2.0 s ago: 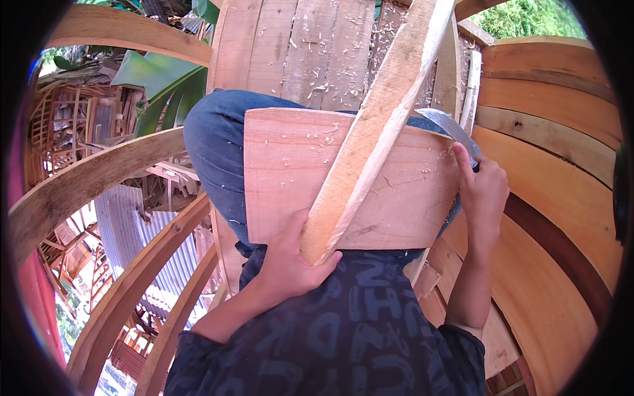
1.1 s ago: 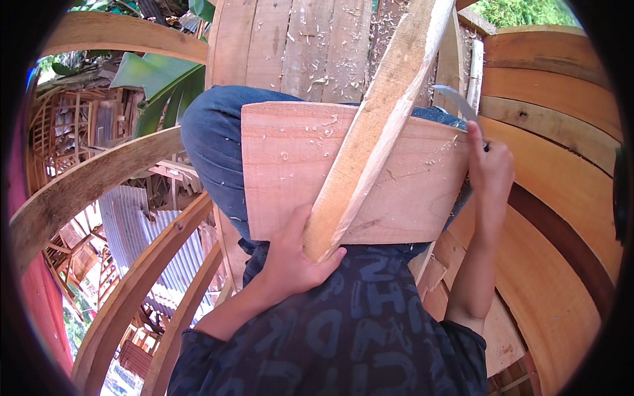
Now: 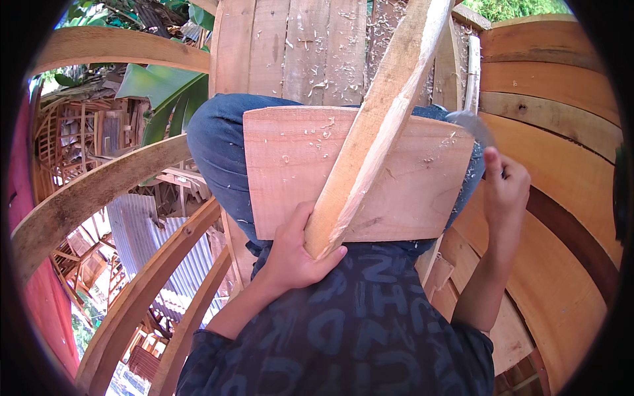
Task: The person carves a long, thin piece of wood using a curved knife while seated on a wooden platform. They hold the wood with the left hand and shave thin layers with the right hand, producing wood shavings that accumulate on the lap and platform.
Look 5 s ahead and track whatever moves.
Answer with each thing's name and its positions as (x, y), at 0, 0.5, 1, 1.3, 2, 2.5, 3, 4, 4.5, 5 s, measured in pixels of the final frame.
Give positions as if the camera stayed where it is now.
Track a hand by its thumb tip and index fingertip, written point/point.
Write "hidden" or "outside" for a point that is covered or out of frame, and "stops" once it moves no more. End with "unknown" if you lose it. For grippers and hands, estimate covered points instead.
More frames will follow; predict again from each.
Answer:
long wooden strip: (377, 121) (371, 119) (372, 130) (373, 132) (373, 141) (379, 130) (378, 130) (381, 118) (377, 122) (381, 126)
curved knife: (479, 133) (416, 137) (381, 189) (408, 156) (398, 180) (437, 153) (478, 77) (474, 111) (398, 165) (379, 190)
left hand: (342, 251)/(326, 207) (348, 245)/(327, 203) (349, 244)/(325, 202) (353, 242)/(329, 200) (355, 244)/(327, 198) (353, 243)/(327, 196) (344, 251)/(325, 204) (347, 247)/(329, 204) (353, 242)/(331, 197) (351, 242)/(323, 200)
right hand: (482, 143)/(485, 177) (415, 151)/(456, 168) (377, 202)/(422, 199) (399, 168)/(450, 168) (392, 191)/(446, 190) (433, 168)/(465, 189) (483, 92)/(502, 137) (473, 129)/(491, 166) (393, 175)/(445, 174) (379, 206)/(426, 206)

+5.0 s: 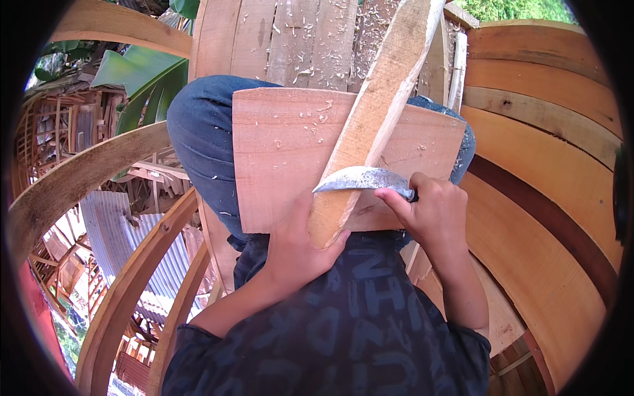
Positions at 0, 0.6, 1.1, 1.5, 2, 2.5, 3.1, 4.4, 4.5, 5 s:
long wooden strip: (374, 114) (380, 108) (384, 92) (380, 113) (379, 108) (383, 114) (374, 116) (369, 118) stops
curved knife: (371, 178) (407, 134) (482, 120) (400, 144) (415, 117) (390, 159) (425, 99) (368, 173) (373, 156) (453, 121)
left hand: (343, 232)/(314, 189) (350, 228)/(323, 182) (350, 225)/(322, 182) (351, 226)/(322, 181) (353, 220)/(324, 173) (348, 227)/(322, 185) (353, 217)/(324, 174) (343, 233)/(323, 185) stops
right hand: (373, 195)/(417, 194) (399, 147)/(449, 146) (480, 136)/(492, 168) (394, 158)/(451, 154) (407, 130)/(461, 131) (390, 176)/(441, 184) (426, 103)/(475, 121) (383, 179)/(415, 183) (383, 170)/(417, 175) (448, 152)/(457, 158)

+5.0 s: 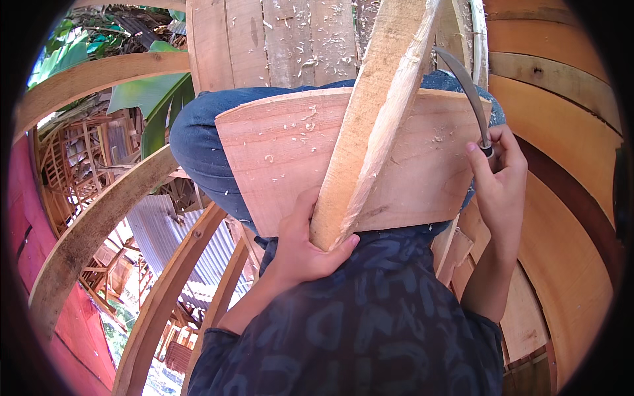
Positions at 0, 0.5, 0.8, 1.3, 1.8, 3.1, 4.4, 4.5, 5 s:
long wooden strip: (376, 109) (377, 101) (369, 93) (341, 79) (351, 76) (356, 68) stops
curved knife: (474, 102) (406, 140) (450, 121) (407, 103) (378, 126) (446, 69) (467, 68) (395, 100) (457, 61)
left hand: (353, 239)/(331, 189) (355, 236)/(335, 187) (339, 239)/(319, 189) (300, 234)/(275, 188) (300, 233)/(278, 186) stops
right hand: (469, 141)/(482, 147) (434, 188)/(422, 185) (441, 187)/(449, 166) (418, 175)/(426, 132) (400, 185)/(401, 155) (429, 150)/(430, 121) (464, 136)/(470, 104) (422, 159)/(421, 129) (459, 131)/(464, 92)

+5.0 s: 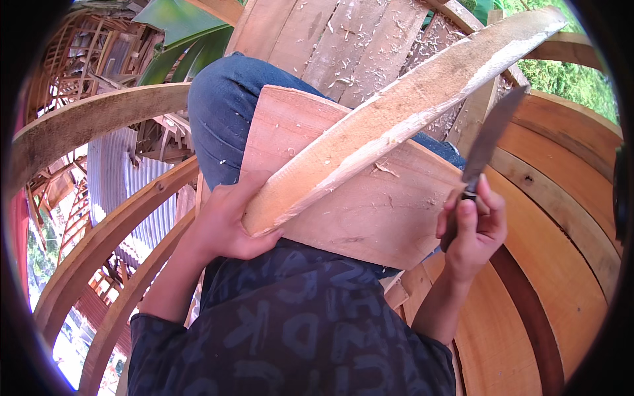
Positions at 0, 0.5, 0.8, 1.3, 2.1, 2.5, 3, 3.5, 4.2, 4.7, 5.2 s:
long wooden strip: (400, 112) (393, 111) (391, 113) (397, 113) (391, 114) (394, 114) (386, 118) (391, 114) (385, 118) (396, 115) (385, 116)
curved knife: (482, 151) (401, 158) (399, 157) (485, 148) (406, 156) (442, 148) (401, 157) (487, 145) (399, 158) (457, 151) (402, 152)
right hand: (457, 205)/(474, 177) (397, 213)/(404, 186) (394, 215)/(403, 195) (447, 194)/(461, 175) (403, 209)/(411, 192) (428, 202)/(441, 183) (411, 209)/(420, 192) (436, 196)/(444, 178) (390, 218)/(400, 194) (418, 211)/(431, 189) (397, 211)/(407, 192)

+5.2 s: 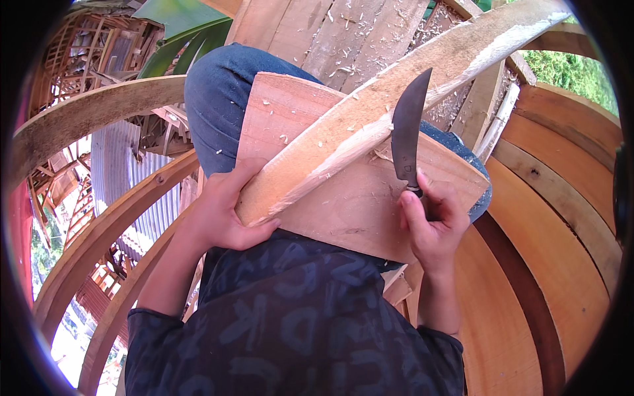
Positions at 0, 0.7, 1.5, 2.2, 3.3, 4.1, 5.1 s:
curved knife: (405, 139) (471, 133) (331, 178) (417, 138) (398, 135) (415, 130) (437, 126)
right hand: (400, 198)/(411, 179) (439, 194)/(452, 167) (362, 221)/(360, 202) (406, 197)/(419, 173) (406, 194)/(415, 170) (424, 188)/(436, 161) (424, 185)/(436, 161)

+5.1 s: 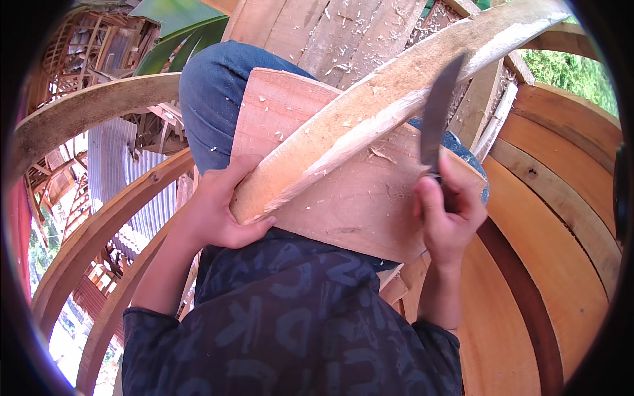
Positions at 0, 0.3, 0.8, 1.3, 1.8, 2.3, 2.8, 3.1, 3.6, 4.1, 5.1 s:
long wooden strip: (390, 96) (378, 100) (387, 97) (391, 96) (389, 94) (389, 118) (380, 132) (378, 131) (368, 121) (368, 132) (361, 134)
curved knife: (434, 124) (392, 137) (355, 157) (446, 129) (491, 140) (416, 189) (361, 192) (367, 189) (417, 146) (362, 182) (390, 167)
left hand: (268, 219)/(269, 160) (266, 220)/(269, 161) (266, 219)/(267, 162) (269, 221)/(269, 162) (270, 220)/(272, 164) (286, 236)/(286, 184) (296, 240)/(289, 192) (297, 239)/(291, 189) (299, 231)/(294, 176) (295, 236)/(288, 186) (296, 241)/(289, 188)
right hand: (421, 184)/(432, 160) (394, 197)/(405, 167) (373, 207)/(378, 181) (399, 195)/(408, 171) (461, 175)/(470, 166) (402, 213)/(414, 211) (368, 225)/(396, 235) (366, 209)/(408, 222) (409, 165)/(442, 195) (359, 201)/(403, 225) (383, 182)/(437, 201)

